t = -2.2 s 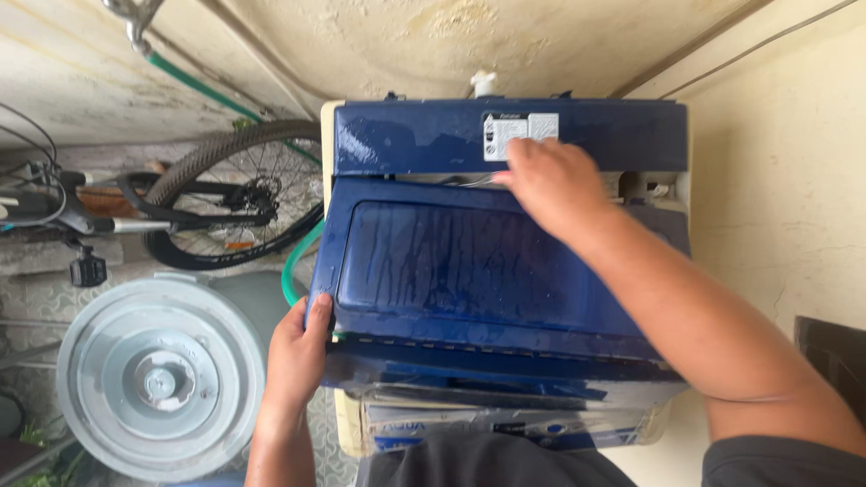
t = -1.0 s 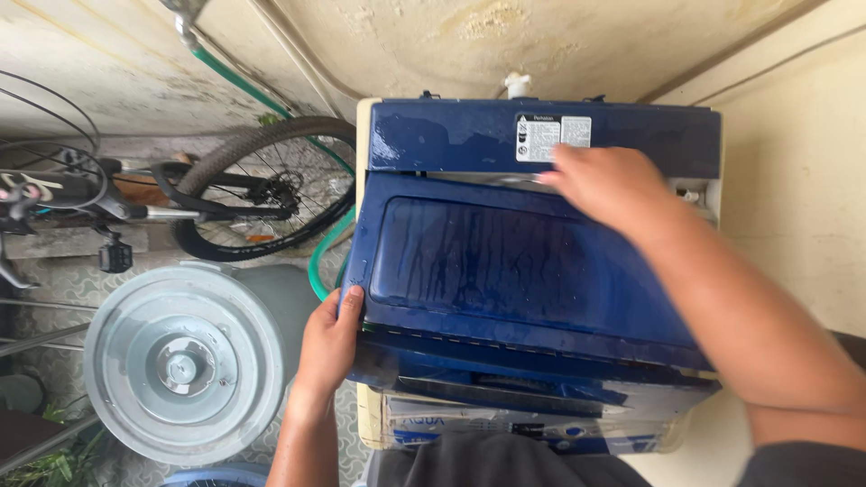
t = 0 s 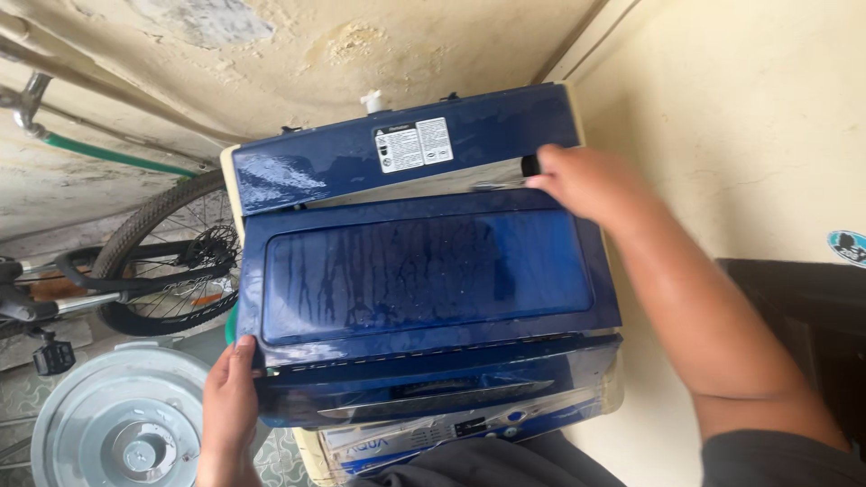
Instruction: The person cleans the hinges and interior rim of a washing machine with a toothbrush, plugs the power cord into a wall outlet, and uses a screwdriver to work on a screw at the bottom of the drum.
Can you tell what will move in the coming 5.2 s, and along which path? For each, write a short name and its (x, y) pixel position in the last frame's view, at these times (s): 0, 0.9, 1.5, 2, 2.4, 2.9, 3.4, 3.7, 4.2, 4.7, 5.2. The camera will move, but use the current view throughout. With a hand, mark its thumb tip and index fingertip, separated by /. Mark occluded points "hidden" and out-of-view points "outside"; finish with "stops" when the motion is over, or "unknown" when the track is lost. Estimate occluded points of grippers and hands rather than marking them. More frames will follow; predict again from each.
purple and clear toothbrush: (520, 181) (567, 172) (543, 180) (519, 177) (439, 196) (378, 213) (384, 203) (360, 200) (337, 205) (314, 211) (344, 173)
blue folding washing machine lid: (430, 304) (429, 305) (423, 301) (431, 313) (436, 310) (420, 327) (417, 329) (409, 336) (388, 340) (391, 346) (390, 349)
left hand: (244, 341)/(262, 336) (255, 340)/(251, 345) (268, 359)/(231, 354) (287, 397)/(252, 389) (351, 367)/(337, 353) (357, 356)/(346, 343) (356, 360)/(343, 346) (354, 360)/(343, 348) (342, 368)/(327, 350) (302, 366)/(277, 342) (298, 371)/(277, 342)
right hand: (537, 178)/(564, 172) (574, 174)/(602, 167) (556, 179)/(582, 167) (524, 175)/(551, 162) (456, 197)/(480, 177) (393, 212)/(418, 188) (399, 201)/(428, 181) (380, 206)/(394, 203) (421, 193)/(433, 194) (342, 223)/(360, 221) (350, 191)/(365, 190)

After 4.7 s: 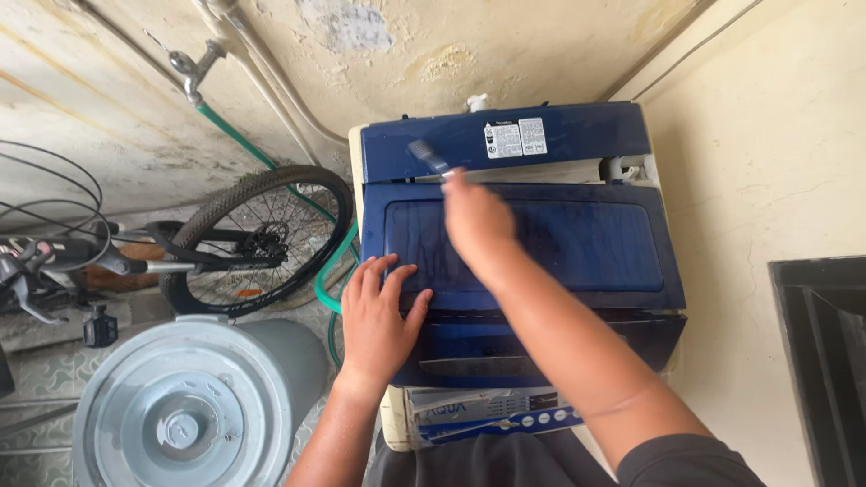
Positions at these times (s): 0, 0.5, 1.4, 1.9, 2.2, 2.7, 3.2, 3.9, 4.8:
purple and clear toothbrush: (438, 165) (467, 138) (637, 163) (636, 158) (662, 160) (560, 146) (565, 162) (558, 150) (484, 132)
blue folding washing machine lid: (514, 281) (515, 284) (532, 284) (538, 279) (540, 274) (544, 272) (546, 273) (536, 268) (503, 265)
left hand: (427, 292)/(408, 266) (422, 297)/(407, 267) (486, 291)/(490, 267) (497, 293)/(508, 268) (500, 292)/(511, 267) (506, 292)/(518, 265) (507, 292)/(520, 265) (436, 307)/(400, 285) (417, 314)/(354, 280)
right hand: (465, 178)/(474, 182) (471, 153)/(479, 158) (633, 185)/(635, 190) (661, 172)/(662, 176) (671, 181)/(678, 187) (590, 163)/(598, 163) (587, 168)/(598, 161) (566, 151)/(589, 139) (501, 139)/(512, 132)

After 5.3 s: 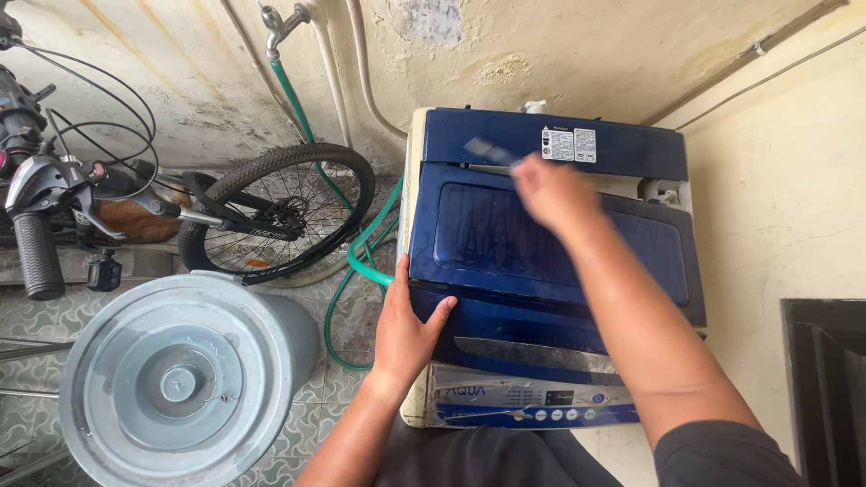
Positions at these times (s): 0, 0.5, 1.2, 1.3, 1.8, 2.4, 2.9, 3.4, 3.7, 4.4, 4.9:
purple and clear toothbrush: (506, 161) (526, 164) (452, 152) (445, 175) (482, 128) (549, 215) (473, 270) (487, 242) (531, 254) (738, 358) outside
blue folding washing machine lid: (552, 273) (543, 274) (543, 277) (547, 281) (548, 267) (567, 289) (574, 294) (583, 289) (579, 284) (569, 297) (636, 293)
left hand: (454, 302)/(399, 254) (449, 301)/(394, 254) (449, 309)/(397, 261) (447, 310)/(397, 263) (434, 331)/(410, 301) (440, 310)/(414, 285) (442, 305)/(413, 282) (454, 306)/(421, 277) (452, 304)/(420, 275) (420, 285)/(422, 287) (451, 239)/(459, 241)
right hand: (512, 171)/(525, 176) (530, 180)/(540, 186) (459, 167)/(474, 167) (452, 178)/(470, 178) (493, 136)/(512, 140) (543, 244)/(559, 246) (496, 281)/(505, 274) (510, 242)/(526, 238) (555, 260)/(570, 259) (726, 369)/(715, 375) (802, 342)/(820, 355)

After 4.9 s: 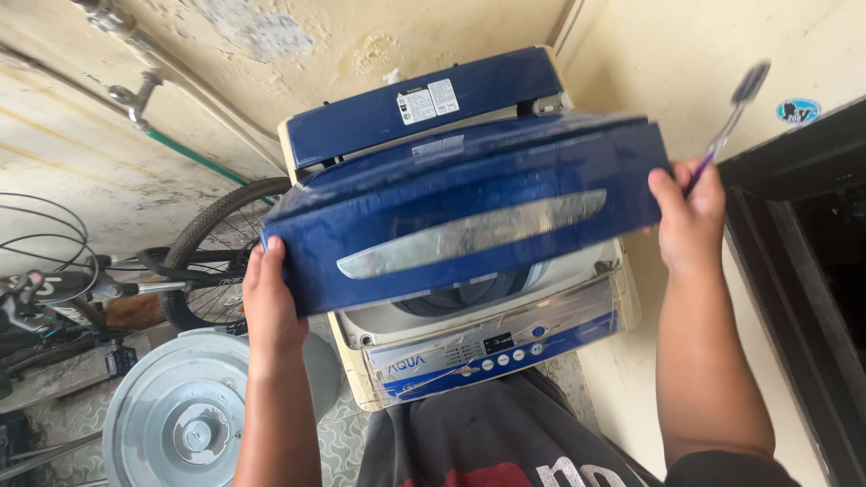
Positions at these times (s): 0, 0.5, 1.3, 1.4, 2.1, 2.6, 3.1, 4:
purple and clear toothbrush: (720, 135) (697, 1) (640, 39) (643, 33) outside hidden hidden hidden
blue folding washing machine lid: (467, 210) (456, 96) (440, 78) (444, 75) (451, 74) (453, 110) (461, 115) (456, 116)
left hand: (272, 243)/(289, 241) (285, 189)/(234, 137) (267, 138)/(221, 136) (264, 147)/(206, 125) (324, 209)/(311, 199) (361, 211)/(315, 202) (354, 219)/(314, 197) (350, 221)/(333, 201)
right hand: (656, 178)/(679, 181) (651, 31)/(674, 42) (591, 71)/(600, 63) (593, 62)/(607, 49) (611, 16)/(636, 21) (649, 36)/(627, 32) (653, 45)/(644, 40) (637, 39)/(640, 32)

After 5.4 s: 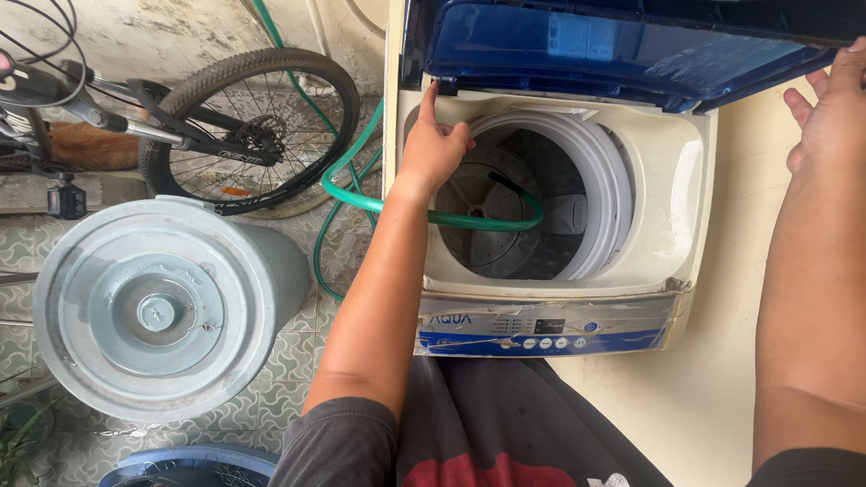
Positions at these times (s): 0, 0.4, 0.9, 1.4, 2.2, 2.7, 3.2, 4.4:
purple and clear toothbrush: hidden outside outside outside outside (757, 224) (602, 242) hidden
blue folding washing machine lid: (595, 47) (605, 27) (582, 4) outside (599, 138) (560, 152) (592, 149) (592, 149)
left hand: (461, 127)/(427, 81) (469, 113)/(440, 76) (461, 112)/(433, 78) (530, 20)/outside (524, 199)/(564, 160) (489, 263)/(527, 225) (508, 263)/(527, 223) outside
right hand: (856, 47)/(851, 41) (858, 50)/(858, 60) (827, 46)/(834, 69) (839, 56)/(839, 70) (864, 226)/(820, 247) (754, 253)/(746, 273) (629, 244)/(636, 231) (628, 225)/(629, 209)

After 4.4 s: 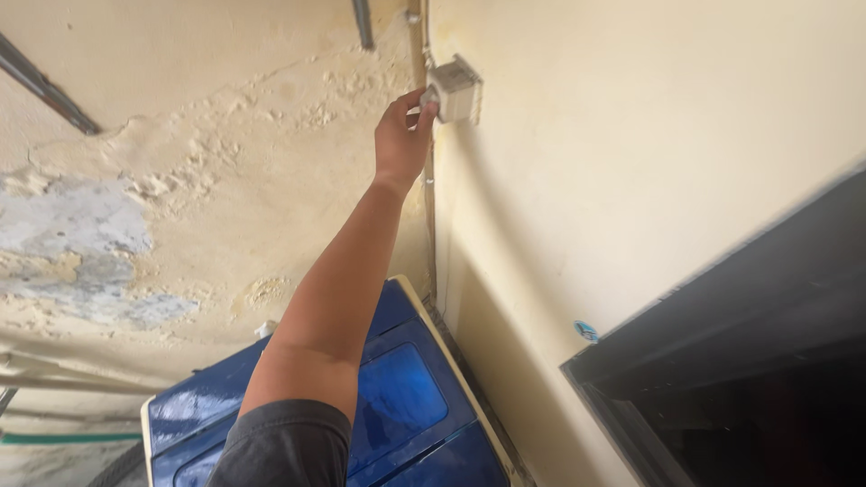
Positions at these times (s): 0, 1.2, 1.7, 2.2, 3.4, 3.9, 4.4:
blue folding washing machine lid: (386, 413) (386, 413) (386, 413) (386, 413) (386, 413) (386, 413) (356, 458)
power cord with plug: (432, 106) (456, 100) (482, 42) (496, 81) (485, 210) stops
left hand: (430, 106)/(419, 88) (426, 118)/(424, 90) (387, 52)/(377, 28) (497, 222)/(484, 184) (364, 460)/(370, 437) outside outside
right hand: outside/(418, 478) (438, 260)/(466, 210) (491, 100)/(503, 94) (499, 93)/(505, 54) outside outside outside

